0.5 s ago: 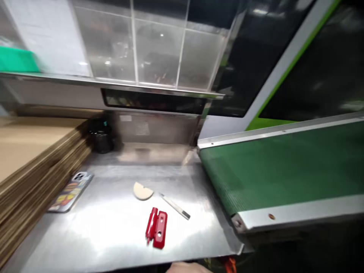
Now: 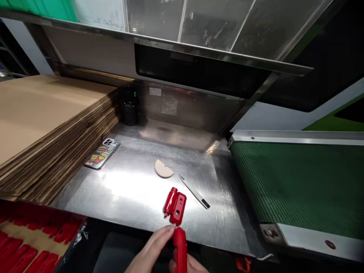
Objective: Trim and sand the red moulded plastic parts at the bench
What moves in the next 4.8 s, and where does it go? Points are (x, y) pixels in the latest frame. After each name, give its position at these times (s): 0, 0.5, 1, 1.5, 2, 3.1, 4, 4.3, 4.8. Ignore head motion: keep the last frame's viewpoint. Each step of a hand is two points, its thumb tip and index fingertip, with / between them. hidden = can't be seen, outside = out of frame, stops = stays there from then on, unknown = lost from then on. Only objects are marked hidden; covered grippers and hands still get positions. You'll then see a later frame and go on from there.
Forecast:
red moulded plastic part: (180, 250) (157, 249) (155, 269) outside outside outside outside outside outside
slim metal trimming knife: (195, 192) (195, 192) (199, 185) (199, 272) (160, 272) (160, 272) outside outside outside
left hand: (170, 242)/(176, 230) (148, 253)/(157, 224) (159, 272)/(165, 239) outside/(164, 252) outside/(153, 255) outside/(155, 255) outside/(156, 259) outside/(158, 258) outside/(156, 263)

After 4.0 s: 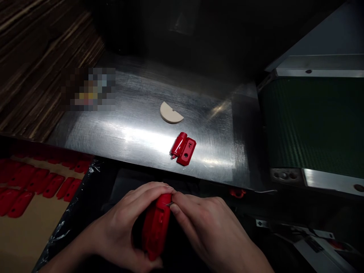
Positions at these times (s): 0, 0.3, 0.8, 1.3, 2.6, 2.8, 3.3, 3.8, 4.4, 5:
red moulded plastic part: (156, 226) (156, 227) (154, 229) (155, 226) (122, 173) (119, 160) (128, 154) (123, 157) (127, 156) (121, 155)
slim metal trimming knife: (170, 204) (168, 205) (166, 208) (171, 205) (219, 145) stops
beige half-round sanding pad: (171, 114) (171, 114) (171, 114) (171, 114) (162, 110) (176, 126) (160, 158) (152, 166) (158, 159) (154, 161)
left hand: (154, 257)/(166, 191) (157, 258)/(168, 190) (155, 262)/(166, 194) (157, 255)/(165, 192) (110, 191)/(123, 145) (120, 172)/(113, 139) (145, 168)/(119, 137) (141, 170)/(118, 138) (141, 171)/(120, 138) (136, 170)/(117, 137)
right hand: (172, 207)/(170, 218) (171, 206)/(168, 216) (168, 211)/(168, 220) (172, 205)/(173, 222) (165, 117)/(167, 111) (168, 130)/(171, 132) (157, 166)/(153, 162) (152, 169)/(148, 163) (153, 169)/(151, 167) (148, 171)/(147, 168)

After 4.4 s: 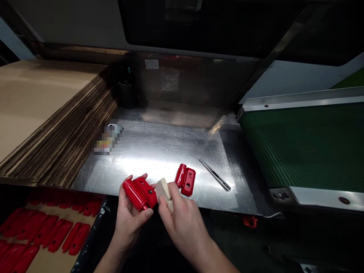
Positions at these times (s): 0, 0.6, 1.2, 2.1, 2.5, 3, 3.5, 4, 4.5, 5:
red moulded plastic part: (140, 193) (135, 193) (150, 206) (150, 203) (153, 206) (136, 175) (138, 166) stops
red moulded plastic part: (185, 180) (185, 180) (185, 180) (185, 180) (185, 180) (185, 178) (172, 193) (168, 213) (166, 229) (179, 243)
slim metal trimming knife: (214, 174) (214, 174) (214, 174) (214, 174) (214, 174) (214, 174) (214, 174) (214, 174) (209, 171) (189, 218)
beige half-round sanding pad: (164, 193) (160, 196) (171, 207) (169, 141) (173, 144) stops
left hand: (152, 205)/(133, 177) (148, 205)/(130, 177) (140, 224)/(145, 176) (157, 203)/(160, 199) (163, 205)/(166, 201) (139, 177)/(138, 171) (139, 207)/(131, 175) (171, 252)/(165, 187) outside/(164, 195) outside/(181, 208)
right hand: (161, 203)/(159, 201) (157, 206)/(155, 203) (169, 198)/(160, 193) (165, 143)/(169, 140) (161, 187)/(155, 191) (182, 183)/(185, 169) (165, 214)/(178, 169) (184, 208)/(187, 174) (208, 172)/(207, 173) (190, 220)/(188, 234)

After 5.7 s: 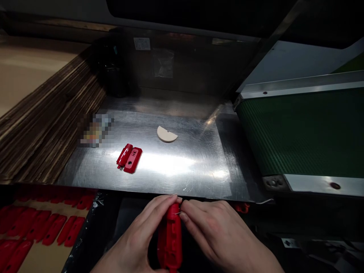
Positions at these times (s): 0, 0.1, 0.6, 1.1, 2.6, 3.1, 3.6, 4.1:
red moulded plastic part: (170, 237) (169, 237) (170, 238) (167, 229) (169, 237) (168, 239) (171, 235) (173, 233)
slim metal trimming knife: (179, 213) (179, 215) (180, 218) (201, 207) (184, 216) (183, 222) (183, 220) hidden
left hand: outside/(174, 200) outside/(174, 200) outside/(177, 202) (170, 255)/(174, 199) (166, 250)/(179, 204) (168, 259)/(178, 208) (168, 254)/(181, 205) (167, 252)/(182, 204)
right hand: (180, 216)/(180, 224) (180, 218)/(182, 228) (182, 219)/(184, 232) (185, 213)/(190, 219) (186, 215)/(183, 227) (185, 224)/(185, 232) (184, 223)/(190, 234) (185, 222)/(188, 231)

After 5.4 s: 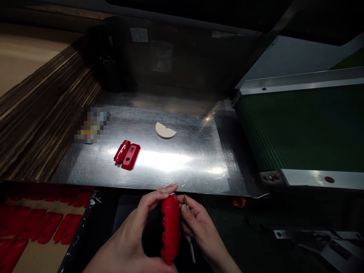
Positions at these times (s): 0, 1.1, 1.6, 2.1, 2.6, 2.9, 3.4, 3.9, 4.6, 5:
red moulded plastic part: (170, 228) (162, 210) (143, 197) (144, 205) (151, 202) (149, 198) (147, 193) (146, 195) stops
slim metal trimming knife: (189, 234) (180, 224) (200, 179) (197, 160) (198, 160) (198, 161) stops
left hand: outside/(168, 196) (162, 249)/(150, 181) (143, 223)/(141, 170) (144, 238)/(145, 173) (151, 234)/(151, 172) (148, 227)/(150, 169) (148, 217)/(147, 166) (146, 220)/(146, 168) stops
right hand: (181, 202)/(171, 209) (176, 191)/(169, 198) (193, 179)/(187, 181) (193, 158)/(190, 152) (189, 157)/(190, 154) (189, 158)/(189, 152) (193, 157)/(190, 156) stops

